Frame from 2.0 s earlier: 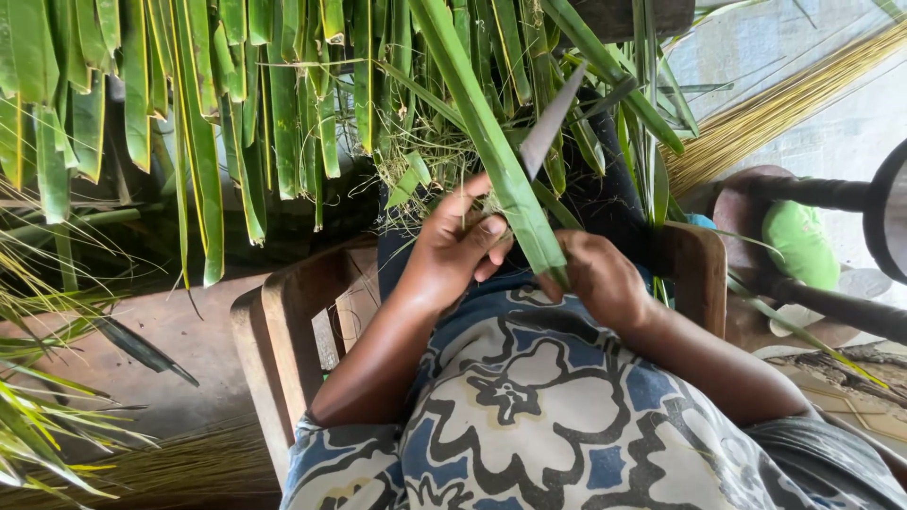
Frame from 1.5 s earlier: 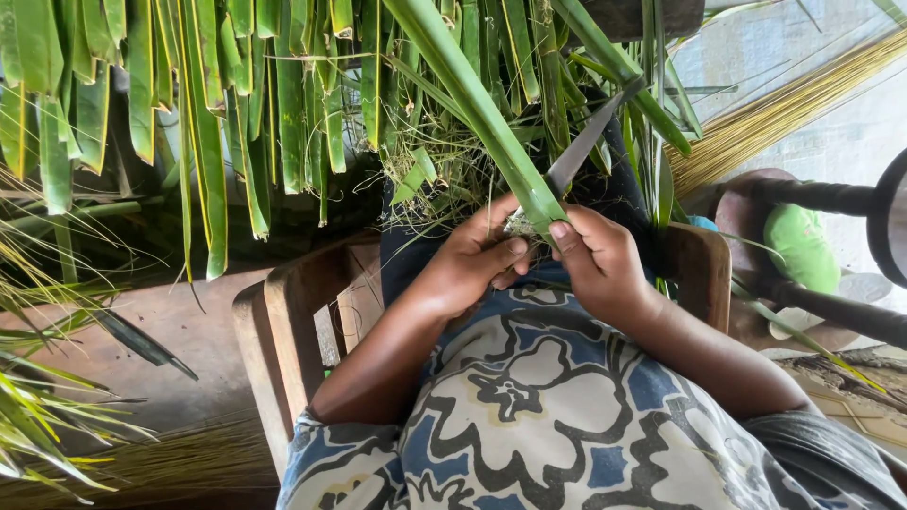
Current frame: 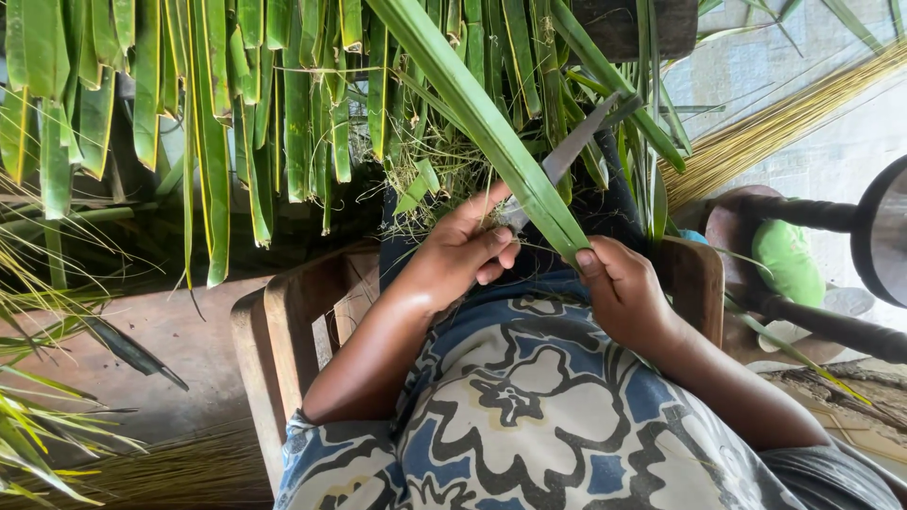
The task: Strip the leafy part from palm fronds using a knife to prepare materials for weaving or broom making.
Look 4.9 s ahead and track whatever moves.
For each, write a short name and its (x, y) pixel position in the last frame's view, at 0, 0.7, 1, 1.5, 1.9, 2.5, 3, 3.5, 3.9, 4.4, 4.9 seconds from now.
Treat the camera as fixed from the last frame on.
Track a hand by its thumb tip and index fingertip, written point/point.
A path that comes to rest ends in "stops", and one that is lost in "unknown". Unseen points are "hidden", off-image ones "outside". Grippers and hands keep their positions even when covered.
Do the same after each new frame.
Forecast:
long knife: (524, 203) (513, 188) (545, 188) (506, 176) (530, 181) (524, 182) (478, 161) (452, 149) (441, 150) (248, 130) (506, 230)
palm leaflet with thin midrib: (475, 113) (464, 102) (487, 95) (461, 101) (476, 94) (503, 117) (488, 137) (488, 146) (534, 179) (741, 142) (528, 102)
left hand: (499, 236)/(510, 180) (492, 225)/(504, 168) (518, 234)/(529, 178) (490, 207)/(498, 148) (508, 220)/(518, 161) (499, 216)/(509, 156) (460, 191)/(466, 132) (442, 184)/(434, 125) (433, 183)/(428, 119) (260, 147)/(193, 95) (486, 259)/(498, 187)
right hand: (585, 251)/(578, 267) (580, 239)/(576, 260) (560, 229)/(542, 231) (586, 243)/(562, 256) (562, 207)/(561, 246) (552, 199)/(543, 224) (568, 228)/(579, 265) (622, 272)/(628, 306) (675, 302)/(663, 306) (726, 210)/(707, 205) (601, 207)/(599, 187)

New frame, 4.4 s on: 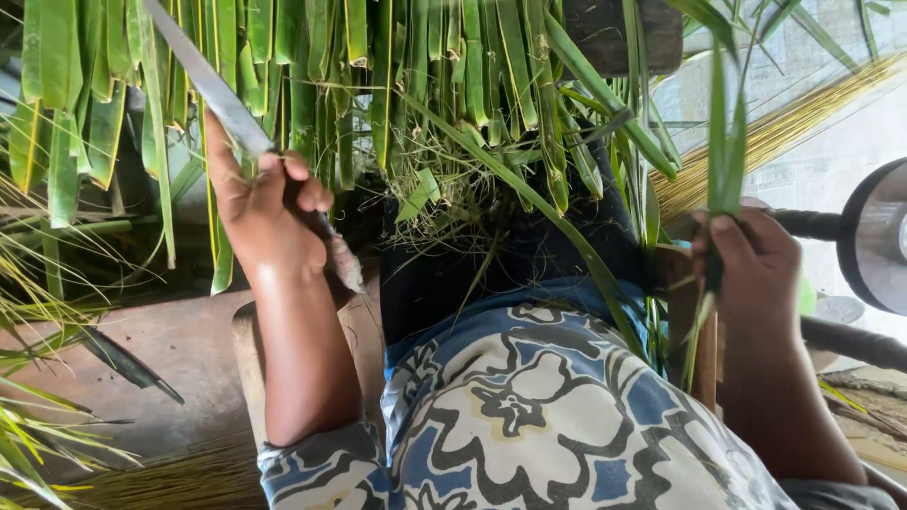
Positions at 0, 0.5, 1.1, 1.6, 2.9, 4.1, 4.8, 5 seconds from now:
long knife: (258, 144) (506, 239) (559, 249) (541, 236) (469, 174) (421, 128) (546, 251) (567, 255)
palm leaflet with thin midrib: (726, 156) (525, 119) (526, 147) (513, 149) (549, 229) (573, 239) (527, 158) (531, 161)
left hand: (269, 161)/(207, 112) (487, 267)/(498, 197) (538, 275)/(562, 217) (524, 261)/(542, 203) (458, 212)/(461, 145) (420, 173)/(405, 98) (522, 275)/(542, 219) (546, 282)/(567, 227)
right hand: (714, 220)/(696, 215) (596, 217)/(593, 198) (575, 243)/(575, 238) (580, 277)/(579, 256) (665, 361)/(671, 356) (672, 392)/(699, 392) (590, 250)/(592, 242) (584, 251)/(582, 253)

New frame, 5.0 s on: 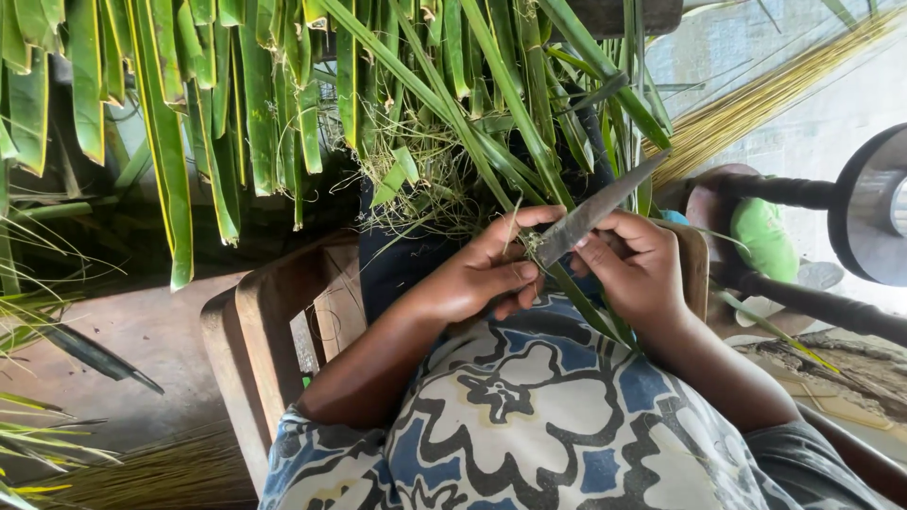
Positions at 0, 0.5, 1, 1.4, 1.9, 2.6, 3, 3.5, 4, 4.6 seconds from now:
long knife: (557, 239) (562, 252) (529, 221) (505, 199) (499, 196) (488, 186) (474, 176) (439, 154) (512, 224) (569, 286)
palm leaflet with thin midrib: (517, 135) (505, 145) (503, 152) (518, 180) (534, 201) (551, 214) (551, 224) (551, 230) (569, 200) (570, 151)
left hand: (534, 268)/(557, 208) (539, 279)/(566, 216) (511, 249)/(528, 184) (488, 229)/(501, 167) (486, 227)/(497, 159) (474, 219)/(483, 150) (460, 212)/(466, 140) (436, 189)/(428, 97) (493, 248)/(509, 187) (543, 303)/(585, 247)
right hand: (575, 233)/(573, 235) (575, 233)/(571, 251) (572, 252)/(574, 245) (593, 279)/(598, 272) (609, 306)/(613, 299) (622, 327)/(637, 323) (627, 339)/(636, 336) (639, 351)/(641, 355) (631, 297)/(627, 288) (604, 284)/(613, 281)

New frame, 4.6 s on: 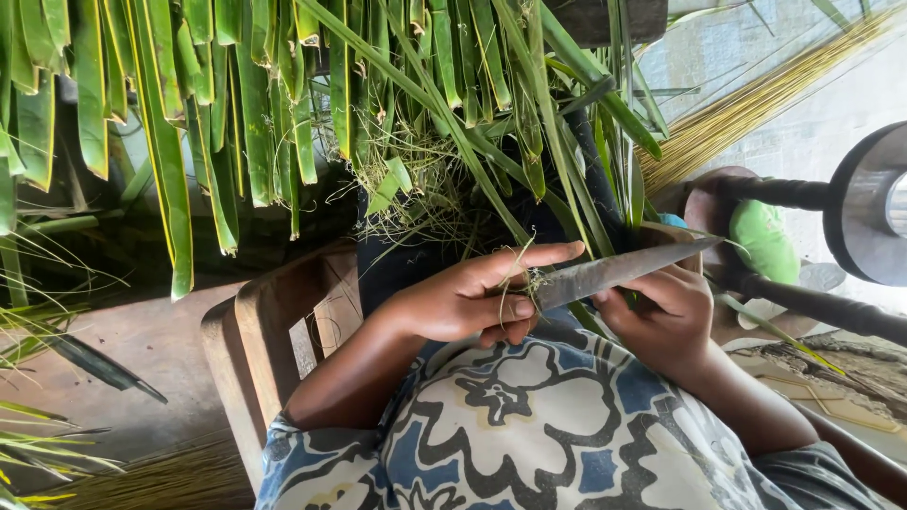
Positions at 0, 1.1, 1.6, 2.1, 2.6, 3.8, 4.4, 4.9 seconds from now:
long knife: (558, 288) (557, 262) (538, 245) (521, 235) (517, 233) (506, 221) (495, 210) (457, 185)
palm leaflet with thin midrib: (558, 156) (508, 157) (497, 133) (500, 157) (501, 160) (523, 186) stops
left hand: (533, 305)/(573, 249) (532, 288)/(566, 230) (514, 275)/(544, 211) (497, 263)/(523, 195) (500, 266)/(524, 191) (489, 252)/(509, 180) (480, 246)/(497, 172) (442, 225)/(446, 146)
right hand: (596, 286)/(604, 282) (577, 251)/(578, 247) (580, 252)/(582, 249) (571, 272)/(573, 260) (574, 280)/(578, 269) (597, 270)/(606, 263) (582, 260)/(591, 263) (587, 254)/(588, 251)

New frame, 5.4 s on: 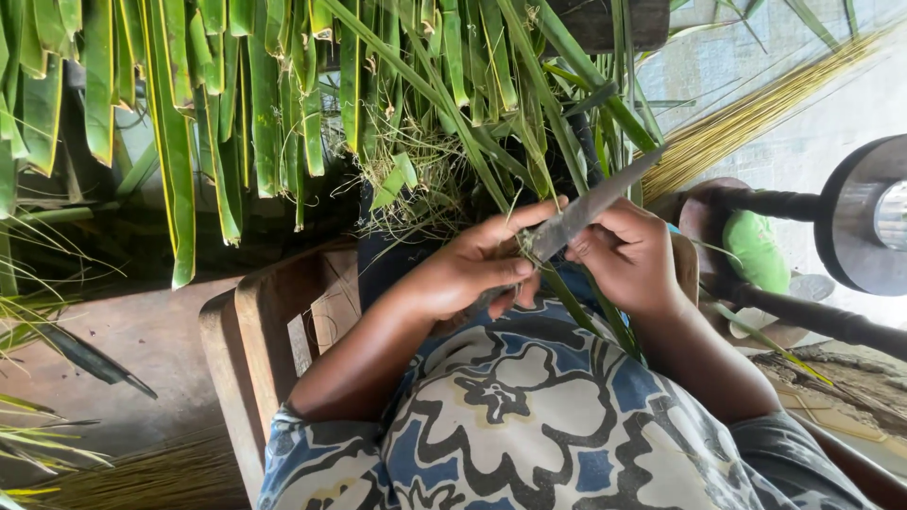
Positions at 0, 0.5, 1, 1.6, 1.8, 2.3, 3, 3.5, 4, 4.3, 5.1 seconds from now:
long knife: (548, 238) (484, 179) (549, 233) (505, 197) (550, 231) (494, 194) (531, 226) (543, 234) (518, 216) (552, 241) (525, 214)
palm leaflet with thin midrib: (496, 130) (504, 126) (494, 134) (477, 128) (491, 126) (454, 127) (470, 124) (474, 124) (495, 122) stops
left hand: (527, 269)/(551, 205) (471, 218)/(479, 139) (531, 262)/(554, 201) (489, 231)/(503, 162) (528, 261)/(556, 200) (482, 231)/(492, 164) (511, 255)/(530, 189) (525, 266)/(548, 200) (500, 248)/(516, 176) (529, 275)/(552, 207) (505, 250)/(521, 179)
right hand: (569, 226)/(563, 221) (573, 245)/(577, 232) (565, 224)/(559, 223) (572, 228)/(560, 223) (566, 222)/(559, 215) (564, 221)/(566, 204) (562, 232)/(560, 225) (562, 233)/(560, 228) (573, 239)/(563, 231) (574, 230)/(559, 229) (565, 231)/(557, 219)

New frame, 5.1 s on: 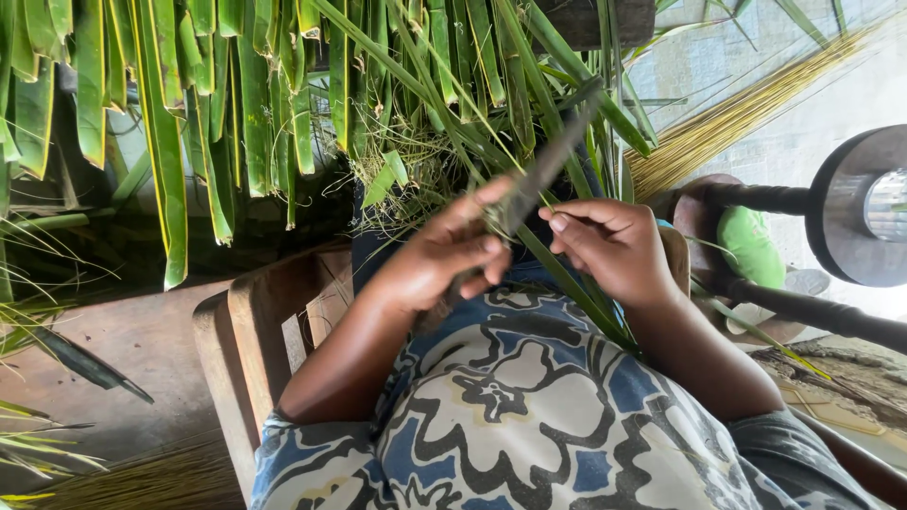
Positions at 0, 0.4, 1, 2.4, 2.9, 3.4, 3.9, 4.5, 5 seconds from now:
long knife: (513, 208) (533, 224) (503, 203) (537, 227) (506, 198) (538, 228) (472, 173) (547, 240) (521, 213)
palm leaflet with thin midrib: (479, 116) (459, 122) (462, 125) (470, 117) (464, 118) (464, 118) (482, 122) (458, 129) (482, 126)
left hand: (494, 244)/(509, 174) (515, 254)/(532, 187) (485, 238)/(495, 170) (525, 253)/(542, 189) (496, 228)/(508, 164) (521, 259)/(540, 195) (463, 209)/(463, 135) (524, 272)/(549, 205) (506, 241)/(525, 177)
right hand: (554, 225)/(546, 213) (550, 220)/(541, 209) (547, 221)/(540, 216) (556, 217)/(548, 217) (555, 230)/(551, 222) (555, 221)/(550, 221) (563, 223)/(558, 216) (557, 229)/(558, 251) (562, 234)/(552, 240)

